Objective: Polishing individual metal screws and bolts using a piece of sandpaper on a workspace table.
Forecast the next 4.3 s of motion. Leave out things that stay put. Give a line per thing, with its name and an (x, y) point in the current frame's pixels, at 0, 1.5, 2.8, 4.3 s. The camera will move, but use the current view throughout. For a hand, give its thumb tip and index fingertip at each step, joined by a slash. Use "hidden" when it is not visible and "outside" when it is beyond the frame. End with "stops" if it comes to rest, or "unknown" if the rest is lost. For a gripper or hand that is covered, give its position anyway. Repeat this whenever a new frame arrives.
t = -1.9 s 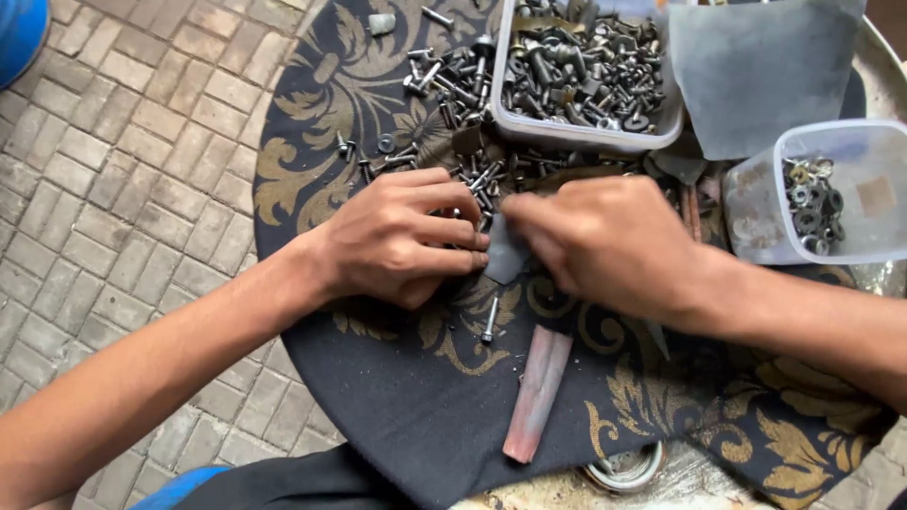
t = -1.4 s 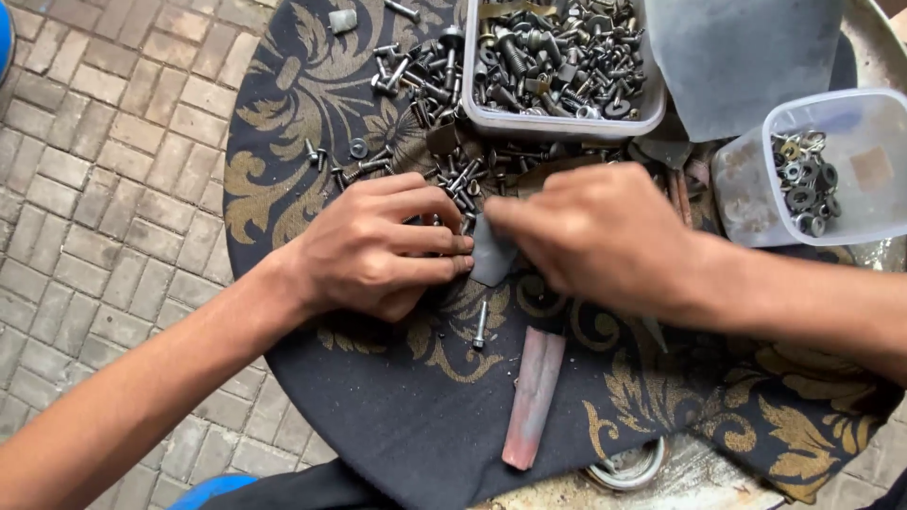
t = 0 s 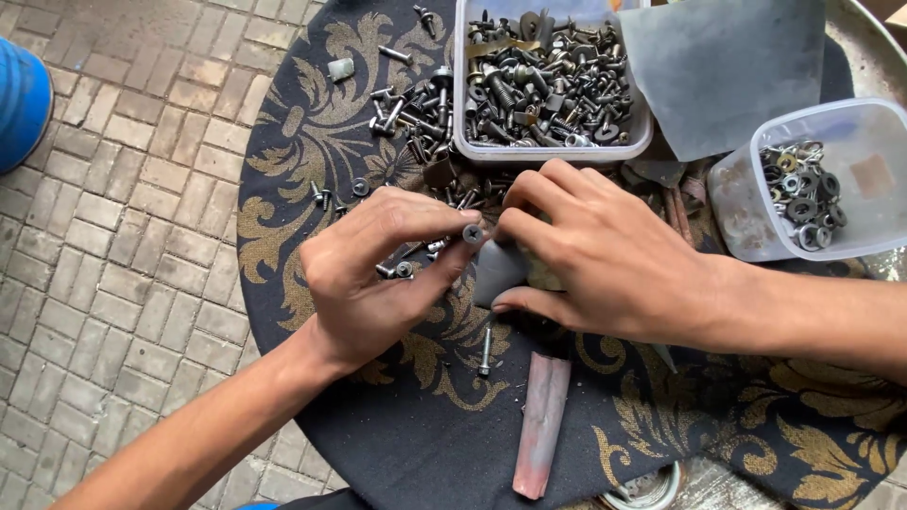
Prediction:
flat-head metal screw: (472, 234) (481, 247) (488, 262) (484, 258)
small gray sandpaper piece: (500, 272) (496, 244) (498, 260) (491, 274)
left hand: (474, 233)/(468, 221) (481, 252)/(481, 239) (483, 260)/(482, 255) (488, 259)/(481, 250)
right hand: (497, 308)/(515, 238) (541, 278)/(496, 248) (503, 295)/(491, 282) (503, 302)/(491, 285)

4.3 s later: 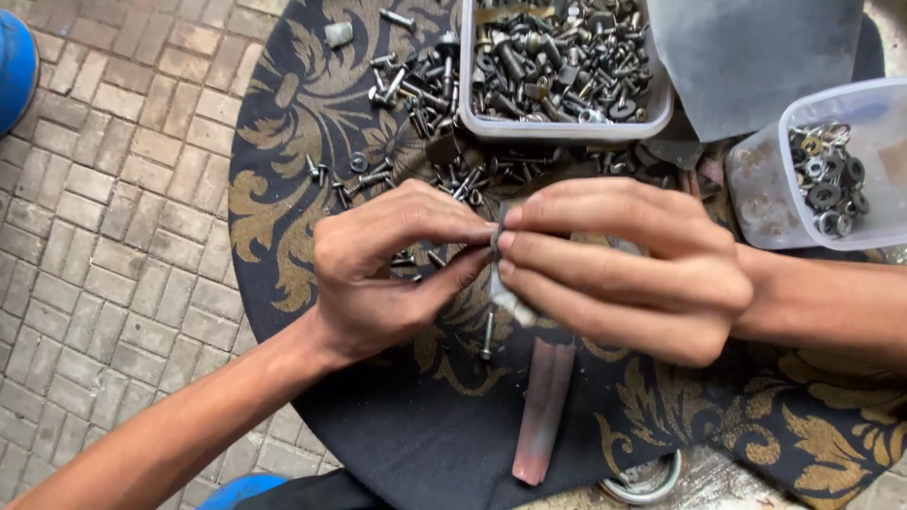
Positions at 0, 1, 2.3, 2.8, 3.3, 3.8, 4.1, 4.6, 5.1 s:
small gray sandpaper piece: (505, 258) (504, 257) (503, 243) (506, 244) (509, 234) (504, 269) (503, 262) (507, 256) (502, 239)
right hand: (517, 287)/(503, 269) (505, 289)/(497, 271) (505, 275)/(489, 258) (521, 276)/(493, 261) (523, 265)/(496, 251) (500, 284)/(491, 288) (507, 287)/(490, 277) (512, 276)/(504, 259) (529, 286)/(500, 255)

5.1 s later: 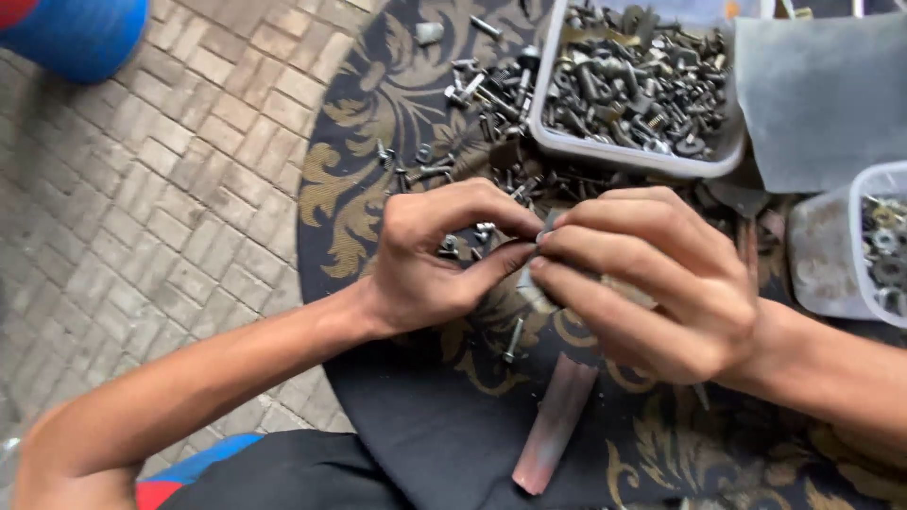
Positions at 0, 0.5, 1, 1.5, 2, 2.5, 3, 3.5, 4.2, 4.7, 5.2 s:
flat-head metal screw: hidden hidden hidden (519, 192) (519, 170) hidden hidden hidden (534, 193) stops
small gray sandpaper piece: (544, 244) (537, 245) (537, 232) (552, 159) (521, 232) (536, 215) (528, 250) (522, 264) (542, 238) (525, 247) (522, 258)
left hand: (537, 238)/(539, 233) (536, 228)/(542, 222) (516, 220)/(531, 215) (508, 201)/(509, 193) (522, 180)/(513, 159) (546, 182)/(553, 173) (538, 197)/(543, 193) (525, 206)/(534, 196) (528, 204)/(528, 179) (528, 210)/(528, 191) (525, 208)/(528, 189)
right hand: (562, 292)/(538, 259) (540, 289)/(526, 273) (554, 266)/(530, 229) (584, 152)/(564, 140) (564, 283)/(527, 243) (582, 249)/(549, 204) (554, 277)/(531, 240) (538, 286)/(517, 252) (567, 263)/(539, 233) (549, 270)/(519, 240) (545, 273)/(521, 239)

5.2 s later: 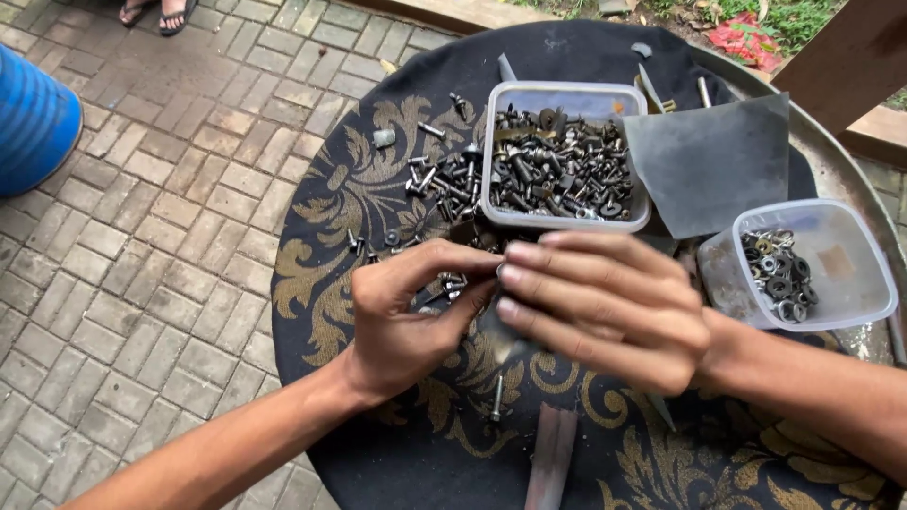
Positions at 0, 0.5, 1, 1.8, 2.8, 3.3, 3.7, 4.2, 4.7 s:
flat-head metal screw: (502, 271) (505, 273) (482, 240) (498, 258) (508, 274) (506, 270) (506, 274) stops
small gray sandpaper piece: (503, 323) (500, 323) (519, 271) (529, 260) (520, 260) (518, 266) (507, 277) (500, 289) (505, 291)
left hand: (495, 279)/(496, 264) (497, 281)/(499, 267) (490, 261)/(483, 238) (510, 277)/(494, 254) (502, 282)/(504, 268) (503, 276)/(504, 263) (493, 275)/(504, 269) stops
right hand: (523, 333)/(500, 308) (515, 333)/(495, 319) (505, 280)/(519, 285) (544, 260)/(550, 240) (527, 284)/(524, 266) (528, 268)/(527, 248) (539, 299)/(506, 286) (517, 318)/(501, 300) (520, 309)/(509, 300)

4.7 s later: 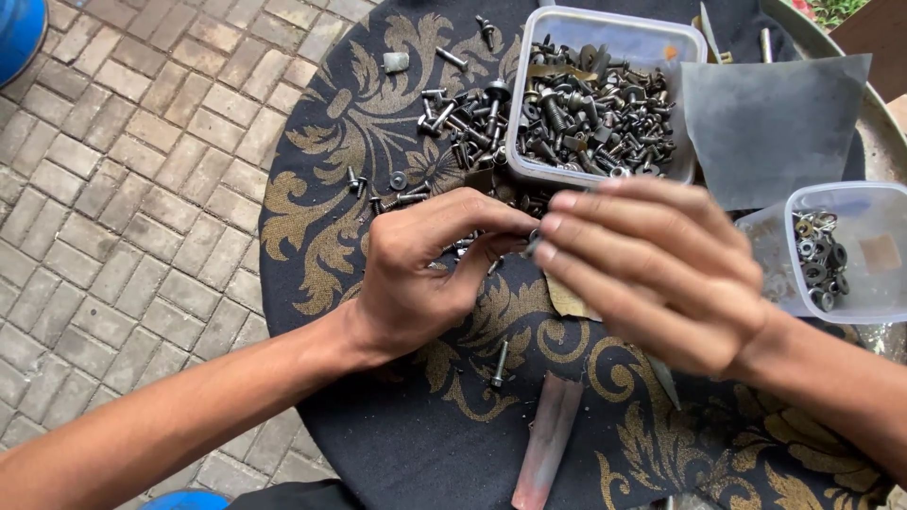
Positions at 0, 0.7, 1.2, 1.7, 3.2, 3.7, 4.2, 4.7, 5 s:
small gray sandpaper piece: (534, 248) (542, 241) (544, 234) (541, 238) (571, 259) (574, 251) (608, 234) (547, 230) (571, 211)
left hand: (516, 229)/(533, 230) (509, 230)/(533, 230) (510, 225)/(534, 228) (509, 227)/(529, 227) (535, 255)/(542, 248) (532, 252)/(547, 242) (524, 237)/(545, 233) (528, 228)/(542, 212) (541, 230)/(552, 214)
right hand: (549, 270)/(538, 259) (560, 260)/(540, 251) (573, 256)/(541, 237) (553, 255)/(543, 243) (572, 263)/(555, 233) (575, 269)/(557, 215) (583, 231)/(592, 203) (610, 281)/(550, 248) (612, 249)/(568, 234)

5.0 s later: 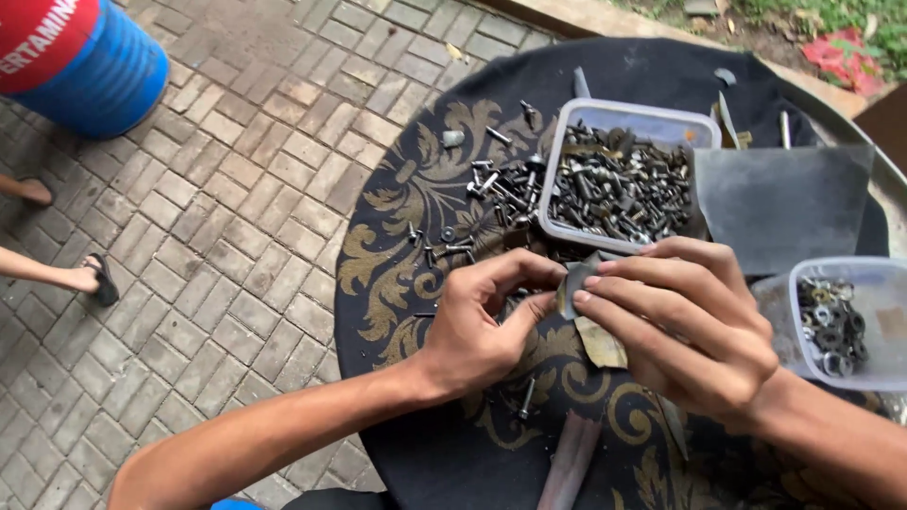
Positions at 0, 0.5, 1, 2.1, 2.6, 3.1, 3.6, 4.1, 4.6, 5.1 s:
flat-head metal screw: hidden hidden hidden (572, 298) (571, 303) (572, 305) (573, 287) (573, 280) (570, 296) (568, 297)
small gray sandpaper piece: (577, 285) (567, 312) (590, 275) (590, 303) (613, 310) (614, 309) (614, 332) (597, 321) (623, 330) (596, 329)
left hand: (560, 293)/(569, 280) (548, 296)/(568, 286) (557, 297)/(569, 288) (567, 305)/(568, 290) (568, 309)/(568, 297) (565, 319)/(567, 302) (568, 299)/(565, 281) (571, 287)/(570, 278) (561, 293)/(565, 286) (568, 308)/(565, 290)
right hand: (606, 317)/(575, 302) (605, 372)/(567, 330) (616, 303)/(590, 292) (586, 326)/(593, 306) (623, 348)/(582, 300) (599, 317)/(590, 303) (589, 319)/(582, 295) (596, 311)/(578, 286) (613, 325)/(604, 289) (607, 332)/(583, 302)

